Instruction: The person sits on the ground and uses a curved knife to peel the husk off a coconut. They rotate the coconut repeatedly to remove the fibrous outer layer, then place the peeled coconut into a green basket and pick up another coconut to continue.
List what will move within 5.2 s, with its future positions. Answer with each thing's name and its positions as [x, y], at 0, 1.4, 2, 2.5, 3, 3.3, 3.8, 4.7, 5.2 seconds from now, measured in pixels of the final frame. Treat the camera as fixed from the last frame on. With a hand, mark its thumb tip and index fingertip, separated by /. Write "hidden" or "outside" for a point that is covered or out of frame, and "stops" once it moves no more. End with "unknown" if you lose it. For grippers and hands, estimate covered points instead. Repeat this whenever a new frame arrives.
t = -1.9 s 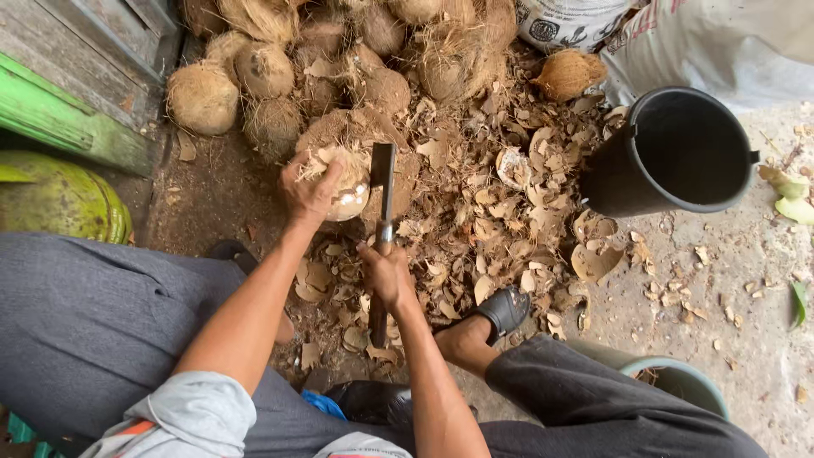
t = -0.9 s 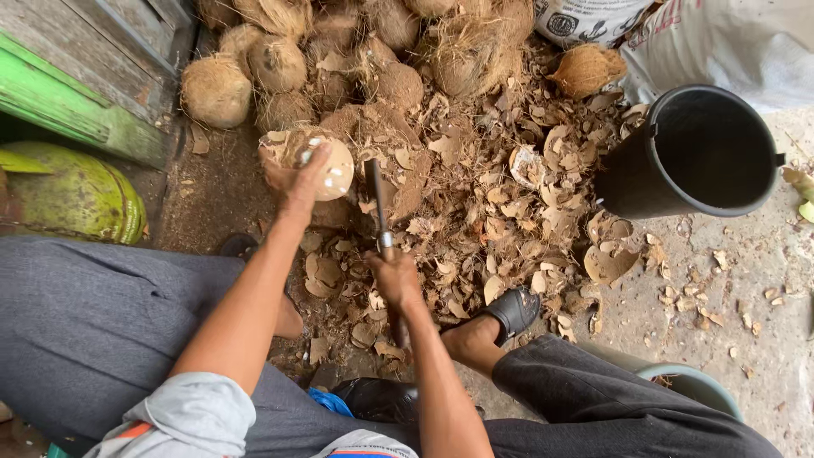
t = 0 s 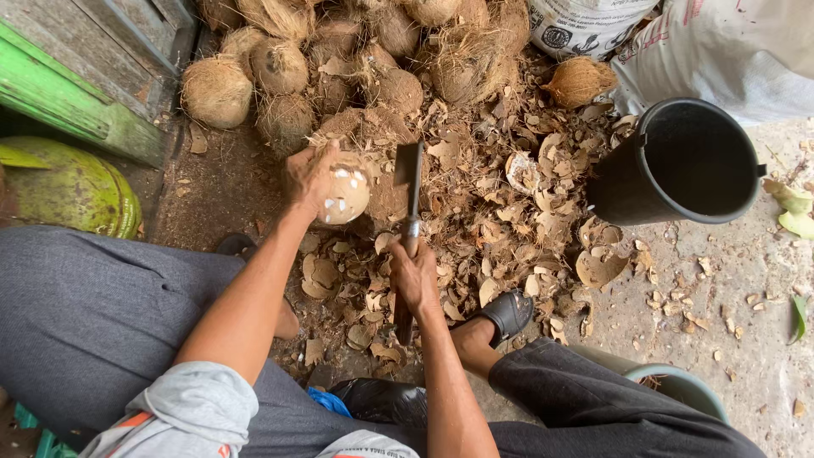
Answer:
partly shelled coconut: [337, 190] [345, 192] [339, 178] [335, 183] [346, 195] [352, 188] [354, 187] [352, 181] [343, 180]
wooden-handled knife: [411, 230] [382, 235] [384, 221] [384, 238] [390, 239] [398, 236] [395, 228] [398, 234] [400, 222]
left hand: [336, 147]/[321, 158] [340, 144]/[322, 150] [332, 156]/[323, 173] [327, 150]/[323, 157] [339, 147]/[334, 149] [342, 152]/[324, 159] [350, 159]/[335, 162] [341, 145]/[336, 159] [346, 159]/[332, 158]
right hand: [395, 245]/[400, 260] [364, 244]/[370, 265] [370, 247]/[379, 256] [362, 258]/[364, 268] [374, 245]/[379, 263] [382, 231]/[386, 255] [376, 241]/[379, 260] [380, 246]/[411, 244] [380, 244]/[385, 259]

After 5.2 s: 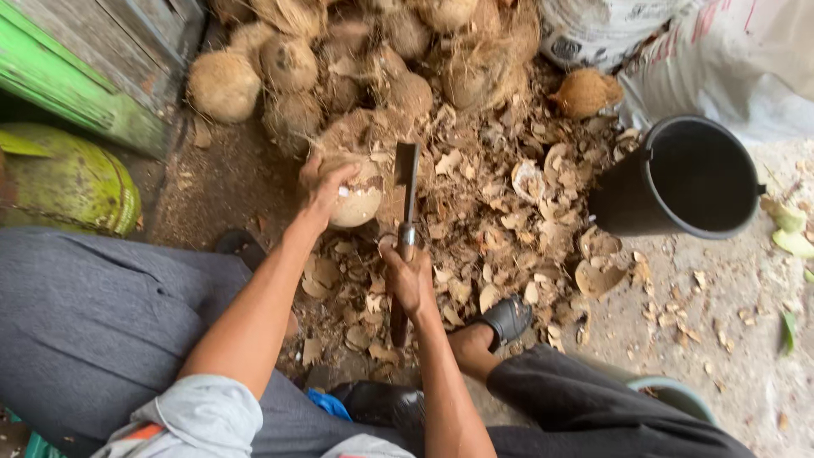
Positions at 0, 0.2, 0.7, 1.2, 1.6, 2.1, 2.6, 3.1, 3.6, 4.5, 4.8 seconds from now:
partly shelled coconut: [351, 191] [353, 195] [352, 199] [348, 201] [349, 198] [345, 207] [357, 198] [348, 199] [357, 201] [358, 203] [354, 196]
wooden-handled knife: [407, 235] [405, 247] [395, 250] [387, 247] [415, 245] [406, 256] [424, 243] [401, 250] [414, 245] [443, 241] [396, 253]
left hand: [356, 170]/[341, 169] [350, 159]/[346, 176] [355, 152]/[347, 173] [347, 162]/[337, 182] [343, 164]/[332, 183] [342, 164]/[335, 169] [347, 153]/[317, 156] [334, 160]/[331, 168] [332, 164]/[335, 167] [358, 192]/[335, 166] [355, 172]/[326, 155]
right hand: [386, 257]/[391, 272] [382, 259]/[390, 275] [372, 254]/[381, 273] [369, 263]/[378, 278] [378, 247]/[382, 263] [390, 264]/[397, 265] [397, 250]/[400, 276] [383, 262]/[383, 276] [389, 253]/[391, 275] [411, 251]/[413, 270] [374, 270]/[377, 278]

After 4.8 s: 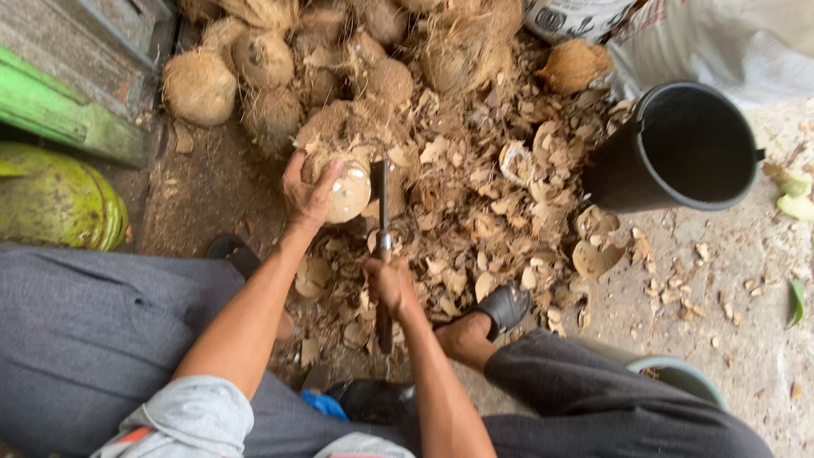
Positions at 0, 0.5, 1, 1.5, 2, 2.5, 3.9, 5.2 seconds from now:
wooden-handled knife: [384, 242] [416, 230] [450, 215] [427, 224] [389, 226] [407, 219] [428, 236] [387, 233]
left hand: [335, 162]/[306, 148] [304, 146]/[310, 167] [331, 143]/[335, 162] [332, 143]/[336, 154] [337, 135]/[330, 142] [340, 144]/[331, 151] [345, 173]/[323, 166] [323, 154]/[319, 158]
right hand: [364, 260]/[367, 268] [396, 242]/[400, 255] [428, 230]/[430, 247] [388, 224]/[387, 245] [368, 230]/[377, 252] [382, 223]/[384, 240] [415, 254]/[417, 263] [369, 230]/[373, 252]

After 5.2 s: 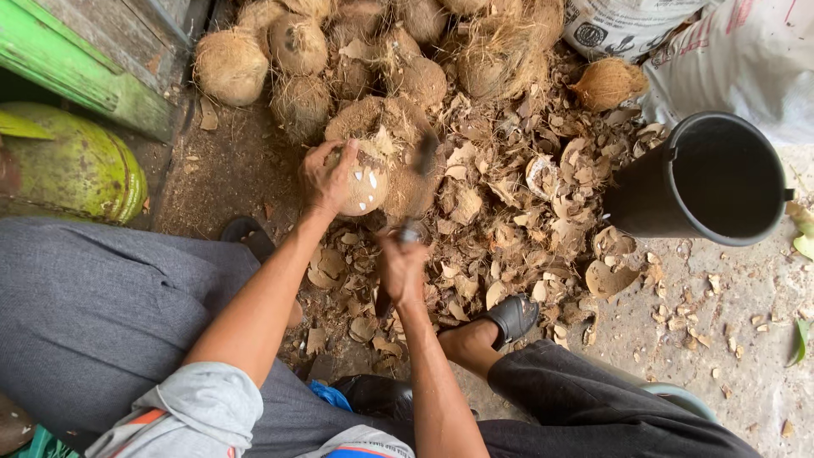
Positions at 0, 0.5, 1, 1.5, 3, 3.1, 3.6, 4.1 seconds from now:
partly shelled coconut: [357, 181] [357, 185] [351, 185] [362, 181] [363, 178] [363, 183] [361, 175] [352, 164]
wooden-handled knife: [408, 232] [396, 231] [402, 238] [401, 238] [402, 235] [403, 240] [400, 237] [430, 227]
left hand: [350, 148]/[344, 151] [349, 143]/[343, 149] [345, 147]/[345, 156] [355, 151]/[346, 150] [366, 159]/[355, 147] [367, 160]/[355, 148] [365, 150]/[354, 139] [384, 179]/[327, 147]
right hand: [390, 228]/[393, 250] [374, 238]/[379, 258] [383, 246]/[391, 262] [380, 249]/[379, 262] [379, 251]/[383, 270] [381, 251]/[384, 266] [377, 251]/[375, 260] [406, 240]/[406, 251]

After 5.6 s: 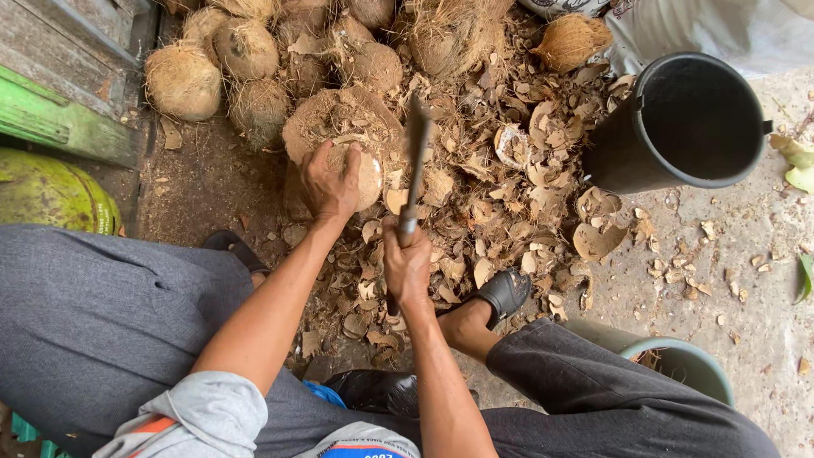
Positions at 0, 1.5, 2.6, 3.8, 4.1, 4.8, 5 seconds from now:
partly shelled coconut: [350, 176] [350, 175] [346, 175] [332, 177] [336, 172] [345, 175] [344, 172]
wooden-handled knife: [407, 221] [413, 225] [391, 225] [405, 224] [406, 225] [411, 210] [431, 199]
right hand: [391, 222]/[393, 245] [385, 222]/[388, 243] [372, 238]/[376, 258] [381, 240]/[391, 251] [392, 245]/[398, 247] [385, 237]/[389, 246] [402, 214]/[403, 235]

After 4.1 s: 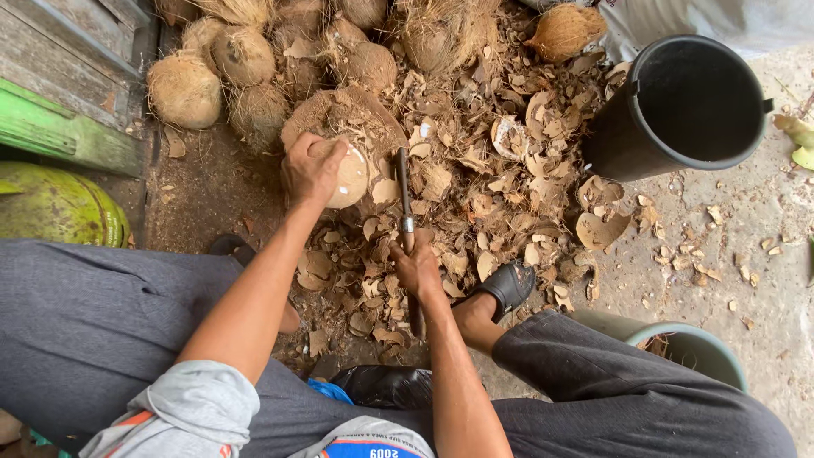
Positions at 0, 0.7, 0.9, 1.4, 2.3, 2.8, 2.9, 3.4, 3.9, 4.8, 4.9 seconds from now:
partly shelled coconut: [338, 174] [347, 177] [346, 175] [336, 176] [346, 179] [343, 188] [341, 189] [346, 172] [348, 172] [335, 171] [327, 160]
wooden-handled knife: [408, 225] [412, 210] [430, 198] [413, 209] [389, 226] [376, 239] [376, 240] [401, 216] [398, 224] [397, 226] [403, 209]
left hand: [343, 144]/[327, 154] [346, 149]/[337, 151] [340, 151]/[337, 153] [337, 147]/[323, 158] [343, 145]/[333, 162] [342, 161]/[325, 174] [353, 168]/[319, 168] [351, 143]/[348, 149] [354, 141]/[348, 139] [351, 157]/[322, 131] [353, 171]/[330, 134]
right hand: [395, 245]/[401, 247] [386, 237]/[391, 246] [402, 213]/[404, 234] [391, 223]/[399, 239] [382, 243]/[387, 259] [358, 255]/[363, 268] [357, 254]/[363, 263] [381, 228]/[396, 252] [381, 235]/[382, 252] [379, 244]/[384, 256] [385, 231]/[394, 247]

